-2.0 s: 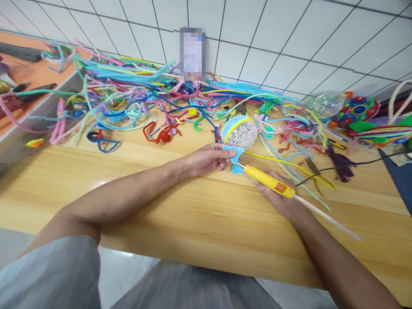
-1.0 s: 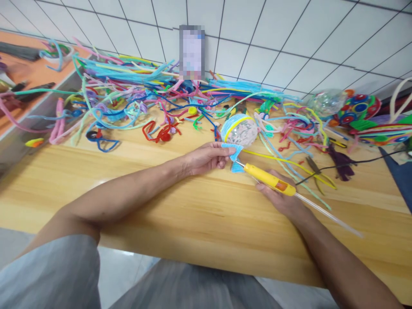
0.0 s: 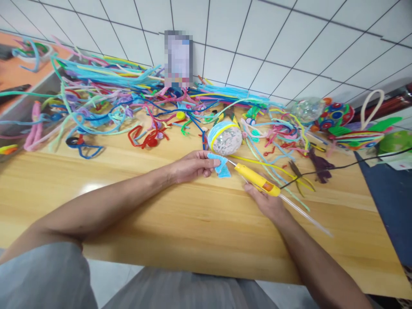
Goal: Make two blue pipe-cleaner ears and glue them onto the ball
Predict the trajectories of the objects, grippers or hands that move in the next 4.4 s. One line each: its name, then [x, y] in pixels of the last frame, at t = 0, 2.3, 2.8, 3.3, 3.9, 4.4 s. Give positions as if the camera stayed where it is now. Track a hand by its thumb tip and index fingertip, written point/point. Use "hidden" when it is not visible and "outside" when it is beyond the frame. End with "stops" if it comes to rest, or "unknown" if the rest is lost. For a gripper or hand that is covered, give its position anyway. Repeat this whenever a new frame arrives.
yellow hot glue gun: [258, 180] hidden [386, 188] [372, 193] [378, 189] [367, 185]
blue triangular pipe-cleaner ear: [219, 161] [211, 144] [225, 163] [333, 175] [328, 191] [292, 202]
left hand: [223, 164]/[218, 165] [217, 148]/[208, 151] [231, 166]/[223, 168] [349, 181]/[335, 178] [344, 198]/[327, 192] [305, 212]/[284, 205]

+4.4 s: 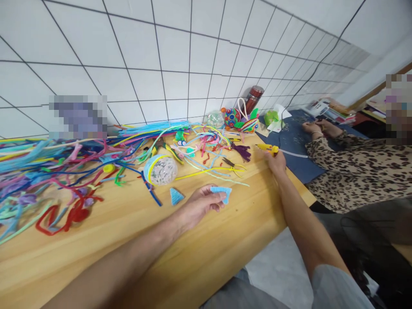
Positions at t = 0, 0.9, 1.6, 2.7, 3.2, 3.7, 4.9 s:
blue triangular pipe-cleaner ear: [223, 193] [124, 175] [134, 174] [141, 167] [139, 170] [140, 171] [147, 171]
clear ball wrapped with blue and yellow pipe cleaners: [161, 170] [157, 171] [163, 172] [170, 173] [170, 171] hidden [169, 172]
left hand: [228, 196]/[222, 197] [130, 175]/[127, 178] [138, 174]/[139, 172] [146, 169]/[146, 166] [143, 171]/[143, 169] [147, 175]/[144, 176] [148, 174]/[145, 177]
right hand: [265, 152]/[268, 151] [168, 179]/[167, 154] [167, 183]/[161, 155] [169, 180]/[172, 155] [169, 184]/[174, 153] unknown

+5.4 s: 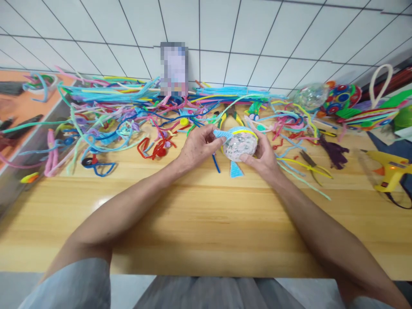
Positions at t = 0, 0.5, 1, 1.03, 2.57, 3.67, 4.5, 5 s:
blue triangular pipe-cleaner ear: [223, 135] [223, 136] [236, 154] [237, 155] [234, 151] [234, 151] [240, 171] [233, 153]
clear ball wrapped with blue and yellow pipe cleaners: [241, 143] [242, 144] [254, 147] [254, 147] [251, 147] [251, 148] [260, 156] [256, 148]
left hand: [223, 139]/[219, 142] [224, 140]/[220, 142] [232, 156]/[236, 152] [233, 158]/[236, 153] [231, 152]/[235, 149] [236, 157]/[235, 147] [239, 177]/[233, 165] [239, 162]/[238, 145]
right hand: [239, 158]/[248, 126] [241, 160]/[249, 127] [242, 170]/[272, 129] [243, 170]/[274, 131] [241, 168]/[268, 133] [241, 169]/[265, 133] [249, 182]/[270, 142] [243, 171]/[270, 137]

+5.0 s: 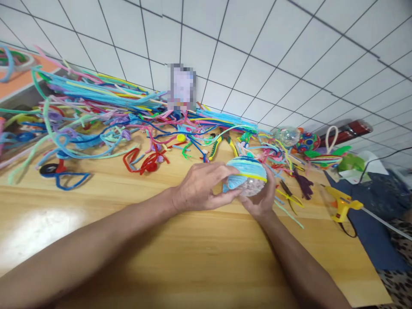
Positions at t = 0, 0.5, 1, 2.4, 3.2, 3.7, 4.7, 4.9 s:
blue triangular pipe-cleaner ear: [234, 182] [231, 169] [228, 168] [226, 169] [227, 166] [235, 165] [249, 180] [247, 179]
clear ball wrapped with blue and yellow pipe cleaners: [248, 176] [241, 172] [240, 171] [239, 172] [242, 171] [235, 174] [239, 178] [239, 178]
left hand: [239, 192]/[241, 176] [232, 174]/[232, 167] [230, 170]/[229, 168] [228, 170]/[228, 170] [230, 176]/[230, 159] [230, 179]/[232, 164] [239, 185]/[239, 184] [236, 184]/[237, 185]
right hand: [235, 196]/[262, 168] [230, 189]/[255, 162] [230, 187]/[253, 161] [230, 186]/[253, 160] [240, 187]/[250, 160] [241, 185]/[242, 164] [244, 188]/[252, 178] [243, 188]/[250, 177]

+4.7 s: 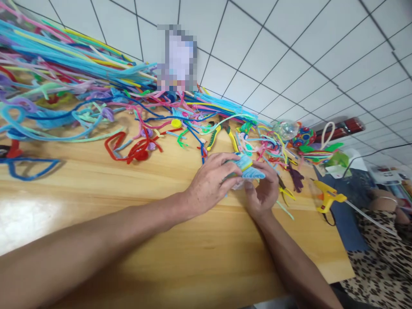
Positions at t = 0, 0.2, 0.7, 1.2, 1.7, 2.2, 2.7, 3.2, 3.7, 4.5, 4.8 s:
blue triangular pipe-cleaner ear: [252, 173] [250, 173] [244, 165] stops
left hand: [241, 178]/[241, 178] [238, 177]/[240, 178] [238, 174]/[234, 173] [237, 173]/[234, 173] [237, 172]/[236, 167] [240, 173]/[239, 171] [239, 173]/[239, 171] [242, 173]/[238, 170] [239, 169]/[242, 158] [244, 175]/[239, 166] [244, 174]/[237, 168]
right hand: [245, 181]/[255, 171] [244, 182]/[253, 170] [241, 180]/[255, 164] [240, 180]/[252, 164] [251, 170]/[250, 163] [253, 166]/[250, 169] [254, 167]/[251, 170] [252, 167]/[249, 169] [251, 166]/[248, 167] stops

